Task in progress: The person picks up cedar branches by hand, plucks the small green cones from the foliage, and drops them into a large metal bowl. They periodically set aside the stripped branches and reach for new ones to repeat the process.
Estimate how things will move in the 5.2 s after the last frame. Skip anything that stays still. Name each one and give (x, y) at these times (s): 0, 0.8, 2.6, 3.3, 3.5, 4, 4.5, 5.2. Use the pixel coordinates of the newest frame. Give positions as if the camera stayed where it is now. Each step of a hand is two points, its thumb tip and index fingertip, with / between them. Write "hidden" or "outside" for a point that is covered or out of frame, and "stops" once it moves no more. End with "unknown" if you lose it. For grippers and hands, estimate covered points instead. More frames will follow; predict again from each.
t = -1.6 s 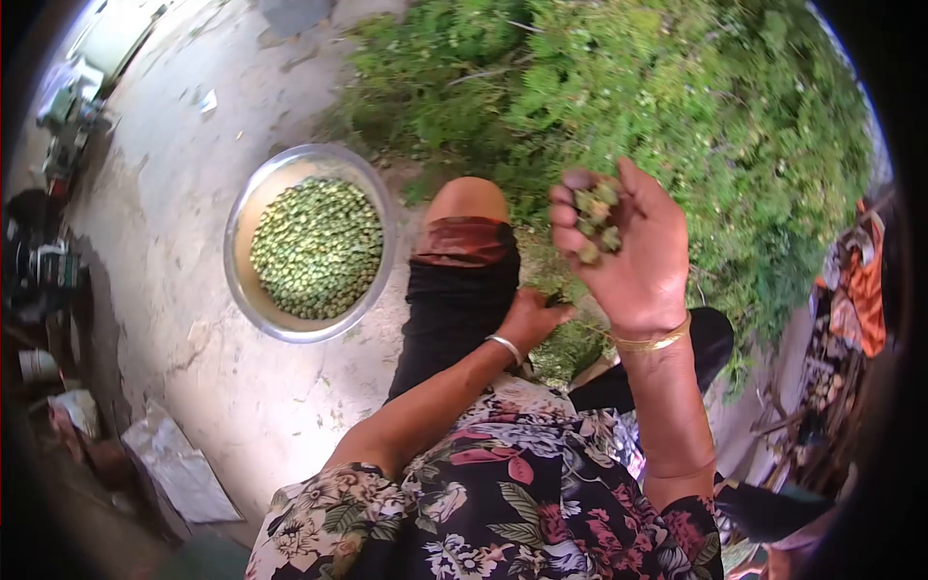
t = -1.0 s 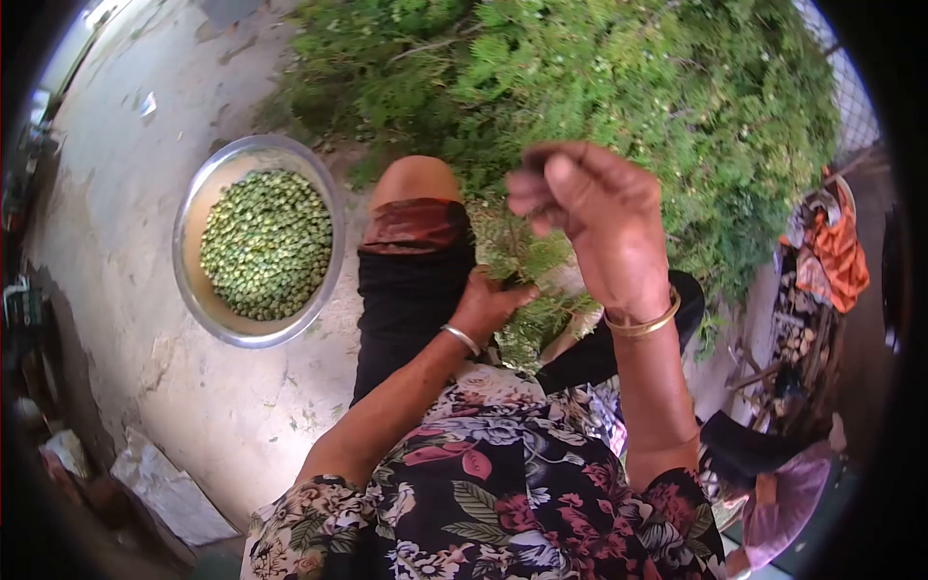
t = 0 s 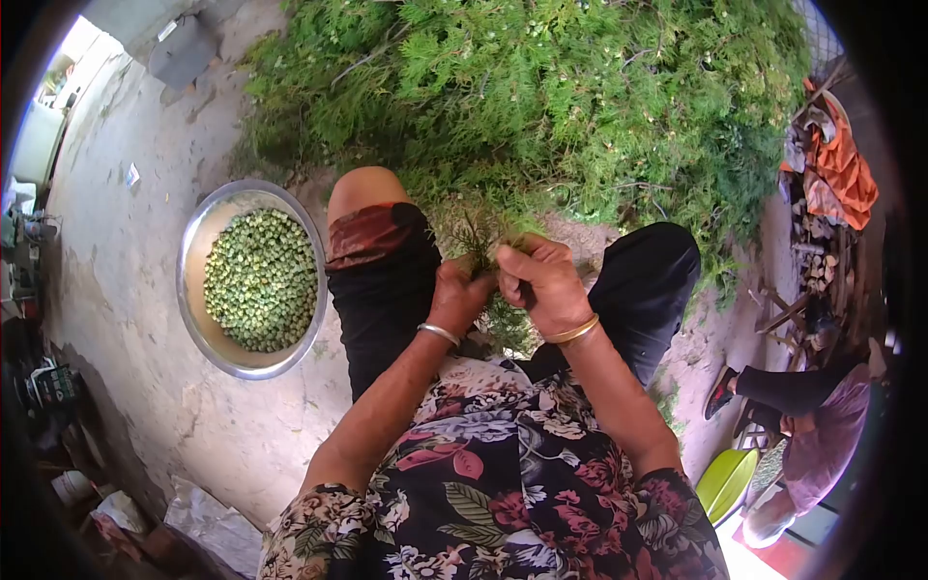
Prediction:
leafy cedar branch: (478, 249) (473, 242) (458, 227) (505, 215) (580, 215) (759, 267) hidden hidden
left hand: (495, 274)/(493, 273) (473, 255)/(469, 249) (476, 264)/(479, 235) (510, 263)/(521, 236) (494, 249)/(510, 229) (494, 248)/(496, 246) (552, 255)/(550, 255) (574, 192)/(570, 191)
right hand: (507, 244)/(504, 258) (576, 279)/(564, 270) (496, 241)/(530, 125) (528, 260)/(539, 255) (593, 239)/(586, 254) (755, 297)/(746, 292) (691, 456)/(688, 464) (694, 395)/(699, 394)

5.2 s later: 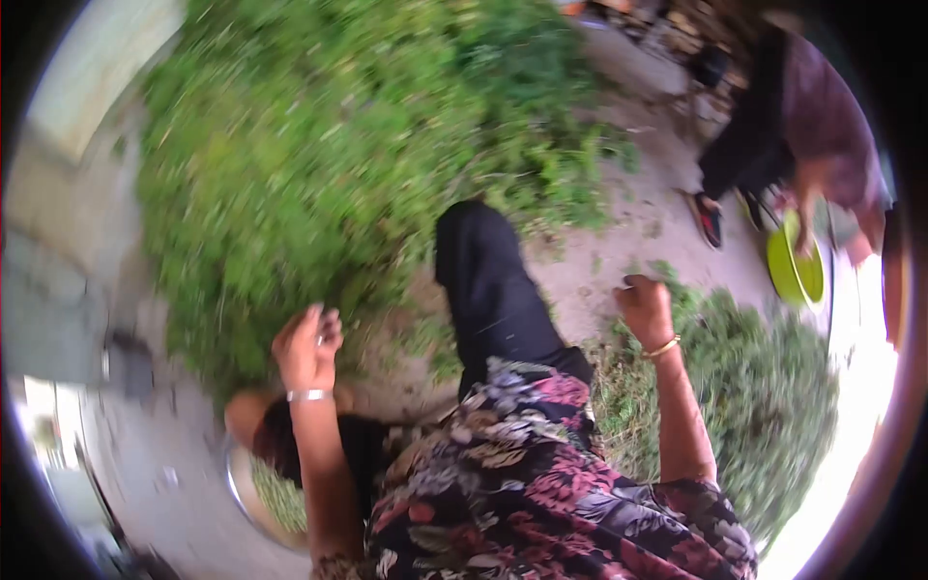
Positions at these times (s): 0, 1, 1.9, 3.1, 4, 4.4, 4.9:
cedar sprig with cones: hidden hidden hidden (287, 201) (308, 184) (298, 189) (313, 170)
left hand: (312, 310)/(317, 307) (450, 349)/(452, 348) (387, 291)/(382, 291) (262, 200)/(273, 197) (254, 218)/(260, 219) (274, 201)/(283, 216) (269, 210)/(273, 209)
right hand: (616, 293)/(625, 283) (352, 200)/(361, 198) (366, 209)/(369, 192) (283, 186)/(289, 195) (300, 158)/(303, 162) (294, 165)/(297, 167) (310, 158)/(313, 159)

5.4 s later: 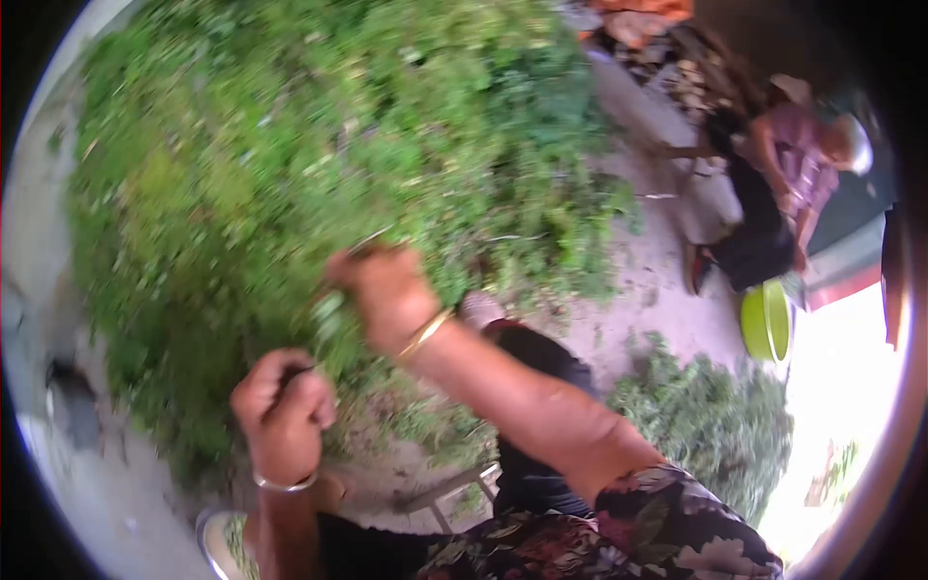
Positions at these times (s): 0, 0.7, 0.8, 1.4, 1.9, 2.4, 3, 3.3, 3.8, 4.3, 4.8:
cedar sprig with cones: (341, 283) (317, 321) (321, 327) (364, 274) (332, 314) (373, 284) (361, 293) (365, 296) (383, 296) (409, 285) (375, 311)
few green cones: hidden (284, 361) (289, 361) (303, 368) (307, 341) (279, 370) hidden hidden hidden hidden hidden
left hand: (305, 371)/(307, 365) (300, 337)/(310, 337) (308, 340)/(312, 339) (288, 352)/(293, 351) (307, 348)/(305, 338) (259, 363)/(275, 347) (226, 566)/(214, 553) outside (292, 416)/(285, 402) (389, 320)/(380, 317) (369, 315)/(371, 314)
right hand: (338, 283)/(332, 269) (303, 292)/(312, 293) (302, 297)/(311, 298) (358, 229)/(348, 240) (315, 270)/(314, 273) (356, 225)/(352, 232) (333, 253)/(334, 261) (333, 253)/(333, 260) (366, 285)/(371, 296) (407, 303)/(426, 301) (393, 296)/(403, 302)

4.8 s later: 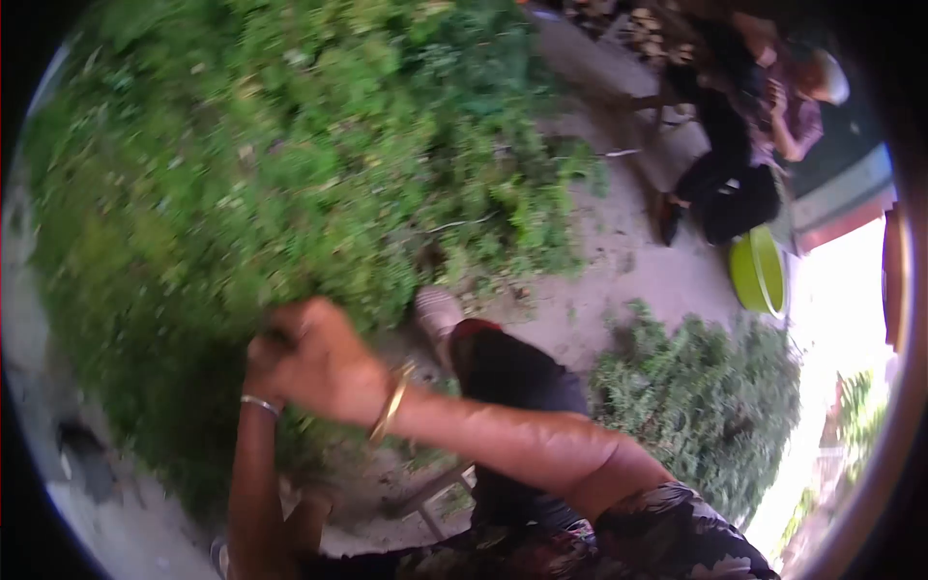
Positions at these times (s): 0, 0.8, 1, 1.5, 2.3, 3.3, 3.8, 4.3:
cedar sprig with cones: (261, 358) (237, 394) hidden hidden hidden hidden hidden hidden
bushy cedar branch: hidden (118, 382) (128, 369) (227, 310) (261, 418) (221, 375) (207, 403) (189, 373)
left hand: (301, 340)/(304, 338) (146, 417)/(148, 421) (192, 420)/(184, 420) (245, 439)/(231, 431) (116, 434)/(121, 431) (158, 429)/(165, 434) (162, 425)/(162, 430) (108, 457)/(110, 446)
right hand: (266, 345)/(282, 347) (216, 366)/(222, 363) (172, 413)/(185, 407) (201, 343)/(205, 358) (261, 467)/(247, 448) (233, 436)/(243, 405) (232, 438)/(244, 425) (218, 416)/(232, 402)

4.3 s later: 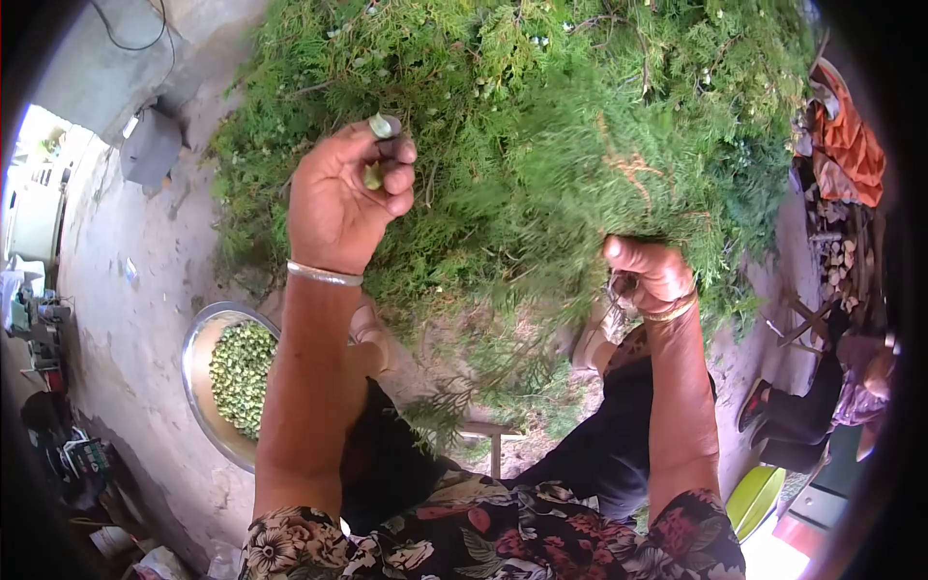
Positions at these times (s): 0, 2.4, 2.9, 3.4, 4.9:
bushy cedar branch: (602, 188) (719, 570) hidden hidden hidden
left hand: (367, 129)/(392, 125) (422, 312)/(419, 285) (417, 372)/(415, 349) (414, 358)/(416, 341) (513, 316)/(515, 308)
right hand: (605, 242)/(599, 241) (710, 555)/(703, 557) (725, 450)/(724, 449) (712, 335)/(712, 334) (677, 239)/(669, 228)

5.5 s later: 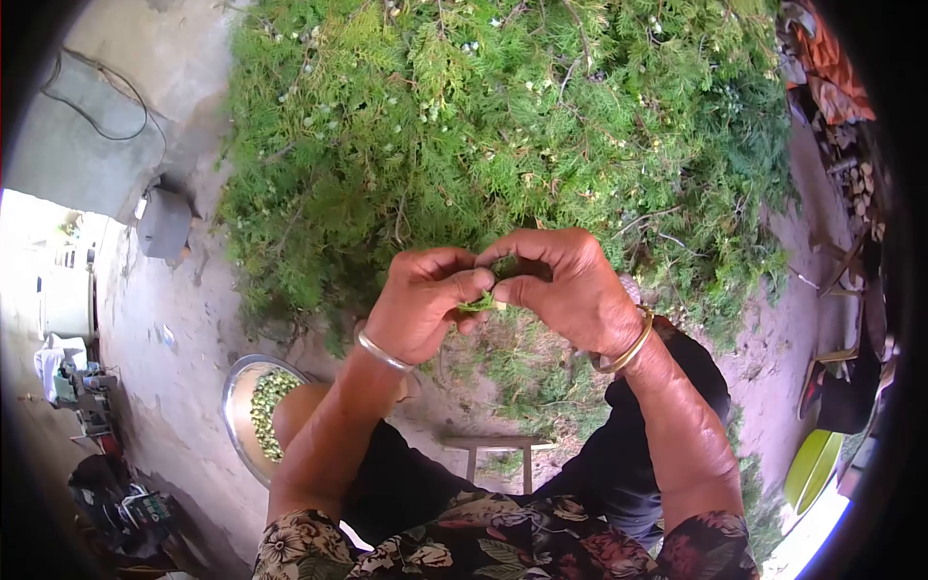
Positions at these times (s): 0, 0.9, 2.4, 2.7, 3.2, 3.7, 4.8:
tiny cedar sprig with cones: (483, 297) (483, 271) (476, 279) (492, 271) (505, 270) hidden hidden
left hand: (483, 273)/(488, 276) (462, 250)/(482, 244) (461, 271)/(475, 264) (467, 267)/(481, 253) (434, 277)/(440, 267) (237, 359)/(240, 360) (520, 304)/(518, 301)
right hand: (504, 285)/(496, 266) (497, 276)/(502, 257) (491, 266)/(489, 271) (501, 250)/(500, 252) (517, 266)/(508, 270) (525, 352)/(537, 361) (554, 383)/(556, 364)

